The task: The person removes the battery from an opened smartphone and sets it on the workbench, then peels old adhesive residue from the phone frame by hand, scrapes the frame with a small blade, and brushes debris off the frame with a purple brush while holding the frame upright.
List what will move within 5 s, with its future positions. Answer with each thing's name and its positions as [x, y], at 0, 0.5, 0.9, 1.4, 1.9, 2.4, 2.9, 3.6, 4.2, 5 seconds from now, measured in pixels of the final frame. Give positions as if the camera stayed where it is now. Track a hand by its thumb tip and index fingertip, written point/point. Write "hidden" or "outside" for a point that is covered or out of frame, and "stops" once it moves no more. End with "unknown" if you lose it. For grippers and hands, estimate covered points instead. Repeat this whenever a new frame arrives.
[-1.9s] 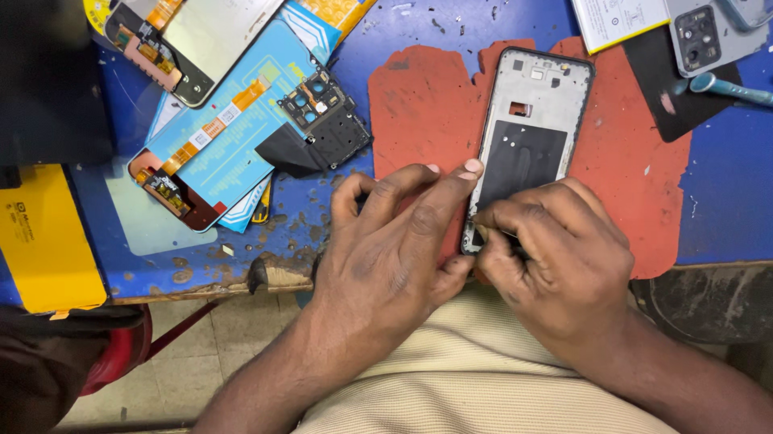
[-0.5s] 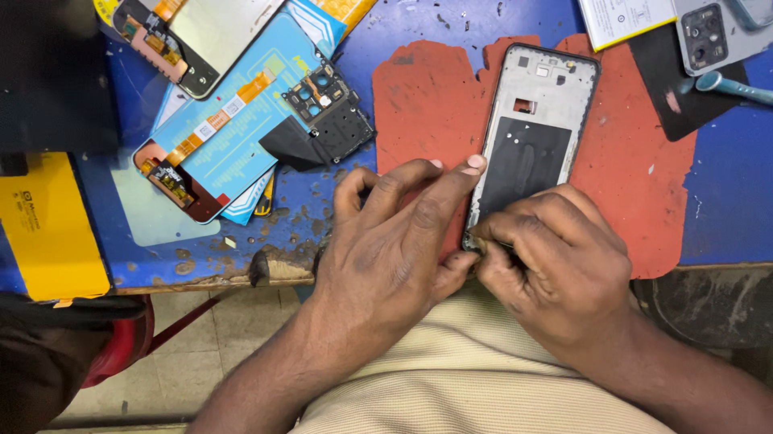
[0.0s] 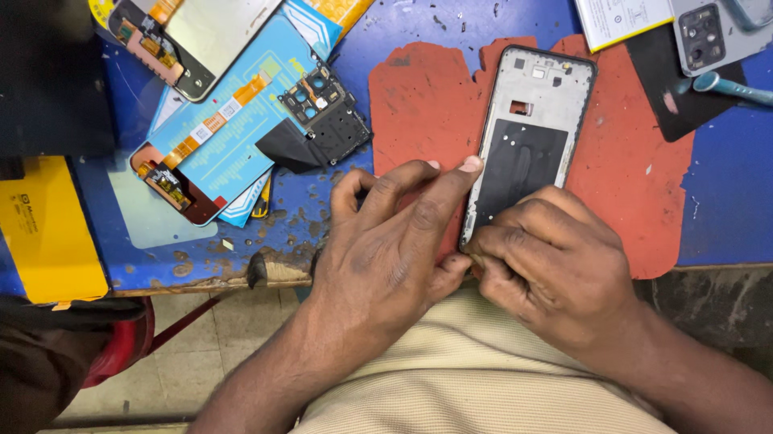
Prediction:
smartphone frame: [527, 152] [531, 155] [516, 148] [510, 117] [509, 118] [511, 118] [511, 119] [505, 126] [505, 132] [494, 146]
small metal blade: [526, 195] [569, 128] [511, 45] [502, 6] [502, 9] [498, 19] [500, 17] [494, 46] [495, 47] [490, 85]
left hand: [466, 268]/[464, 159] [472, 275]/[484, 202] [483, 266]/[482, 184] [474, 232]/[473, 156] [466, 226]/[472, 155] [465, 227]/[472, 157] [462, 228]/[472, 157] [465, 232]/[473, 162] [473, 238]/[474, 169] [474, 247]/[474, 174]
right hand: [480, 267]/[482, 244] [577, 137]/[589, 111] [536, 52]/[530, 33] [520, 11]/outside [520, 15]/outside [520, 26]/[521, 12] [517, 23]/[521, 11] [510, 54]/[514, 35] [512, 55]/[516, 36] [507, 95]/[509, 79]

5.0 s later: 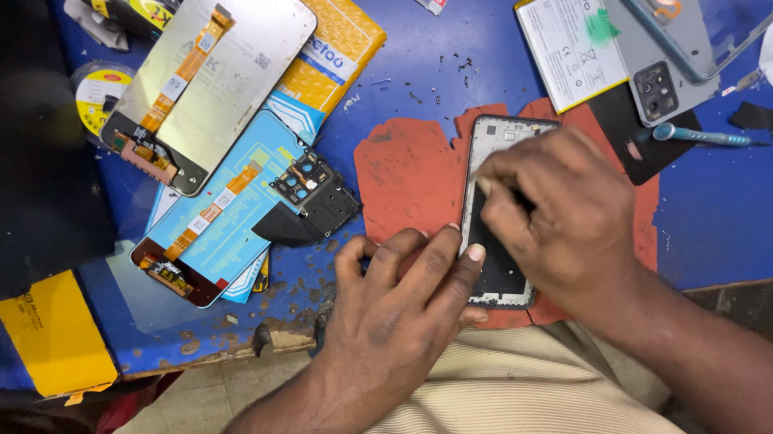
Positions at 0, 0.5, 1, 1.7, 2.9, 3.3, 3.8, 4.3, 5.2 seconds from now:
smartphone frame: [487, 225] [485, 227] [482, 224] [481, 223] [478, 223] [475, 224] [476, 223] [492, 188] [498, 189]
small metal blade: [478, 178] [477, 182] [477, 193] [476, 200] [475, 204] [473, 196] [472, 198] [471, 209] [474, 213]
right hand: [495, 185]/[496, 176] [491, 184]/[491, 175] [497, 207]/[501, 194] [495, 207]/[495, 197] [494, 207]/[493, 199] [489, 202]/[491, 191] [490, 204]/[489, 196] [488, 215]/[489, 203] [492, 220]/[493, 210]

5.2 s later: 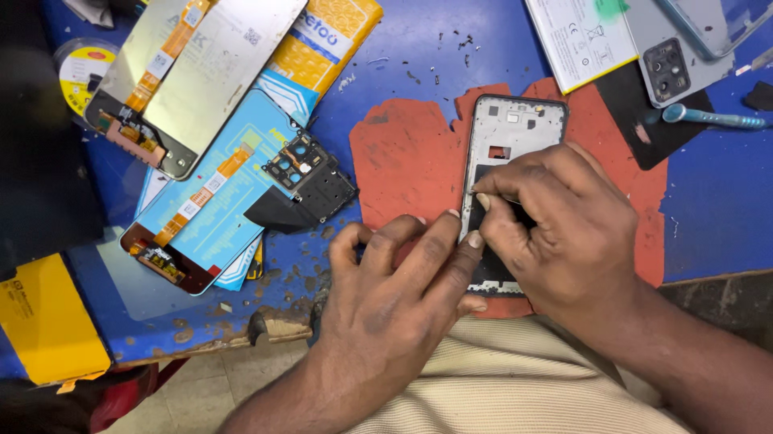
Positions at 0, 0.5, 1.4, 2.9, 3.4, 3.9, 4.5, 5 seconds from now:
smartphone frame: [500, 169] [517, 198] [539, 253] [514, 256] [514, 256] [514, 256] [509, 266] [501, 242]
small metal blade: [475, 193] [582, 160] [660, 237] hidden hidden hidden hidden hidden
purple toothbrush: hidden hidden hidden outside outside [31, 282] [619, 218] [608, 191]
left hand: [477, 306]/[471, 239] [476, 317]/[467, 255] [470, 322]/[509, 236] outside outside unknown
right hand: [494, 200]/[495, 187] [583, 164]/[599, 156] [722, 227]/[742, 219] unknown

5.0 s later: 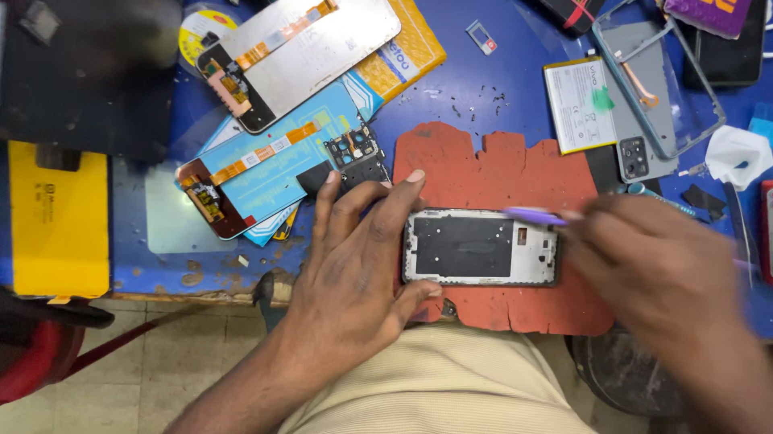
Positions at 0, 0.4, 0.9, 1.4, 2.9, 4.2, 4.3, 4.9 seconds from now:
smartphone frame: [481, 247] [476, 245] [476, 245] [476, 247] [452, 246] [449, 244] [465, 241] [476, 249]
purple toothbrush: [568, 222] [499, 214] [510, 213] [512, 235] [445, 229] [445, 207] [474, 203] [503, 228]
left hand: [433, 291]/[413, 176] [438, 288]/[415, 171] [437, 286]/[414, 176] [440, 289]/[419, 179] [425, 290]/[429, 250] [429, 290]/[430, 248] [428, 288]/[430, 247] [436, 292]/[443, 257]
right hand: [574, 245]/[573, 227] [512, 227]/[525, 219] [521, 224]/[537, 217] [516, 243]/[530, 232] [478, 228]/[481, 221] [468, 230]/[465, 208] [487, 229]/[486, 210] [528, 251]/[534, 240]

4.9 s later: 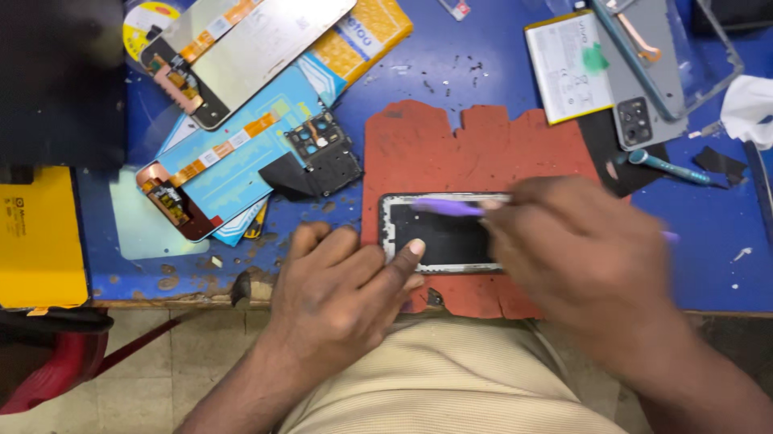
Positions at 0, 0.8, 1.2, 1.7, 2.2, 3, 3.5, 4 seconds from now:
smartphone frame: [463, 234] [476, 229] [465, 225] [452, 223] [457, 226] [473, 229] [478, 232] [472, 269]
purple toothbrush: [483, 211] [524, 224] [467, 261] [482, 266] [571, 269] [653, 243] [636, 266] [674, 228]
left hand: [416, 283]/[420, 246] [425, 279]/[405, 196] [417, 285]/[389, 187] [404, 283]/[373, 169] [402, 279]/[382, 170] [410, 283]/[400, 184] [416, 283]/[402, 194] [463, 347]/[399, 216]
right hand: [512, 234]/[516, 221] [544, 244]/[561, 231] [501, 264]/[495, 244] [472, 282]/[478, 265] [591, 298]/[580, 273] [651, 262]/[663, 250] [647, 274]/[664, 270] [584, 258]/[597, 244]

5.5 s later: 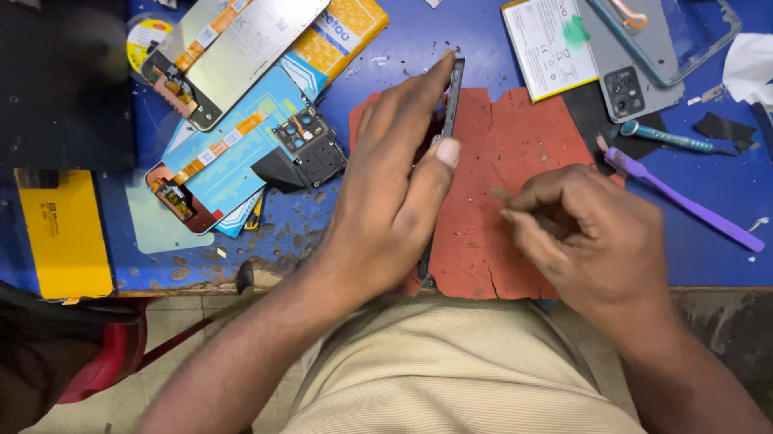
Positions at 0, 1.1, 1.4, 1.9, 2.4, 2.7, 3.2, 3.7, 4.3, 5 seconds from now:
smartphone frame: [446, 139] [413, 144] [412, 141] [413, 145] [411, 147] [411, 147] [411, 146] [413, 145] stops
small metal blade: [501, 197] [447, 187] [445, 190] [440, 213] [448, 187] [447, 189] [445, 194] [441, 204] [438, 214] [437, 231]
left hand: [445, 149]/[437, 71] [412, 160]/[408, 81] [410, 159]/[406, 80] [412, 160]/[409, 77] [409, 163]/[409, 77] [409, 161]/[408, 76] [410, 161]/[409, 82] [412, 163]/[412, 83] stops
right hand: [513, 214]/[524, 195] [449, 186]/[452, 173] [447, 188]/[450, 175] [441, 209]/[442, 194] [451, 189]/[452, 174] [449, 191]/[454, 174] [448, 195]/[450, 180] [444, 204]/[448, 189] [445, 216]/[447, 202] [441, 230]/[445, 216]

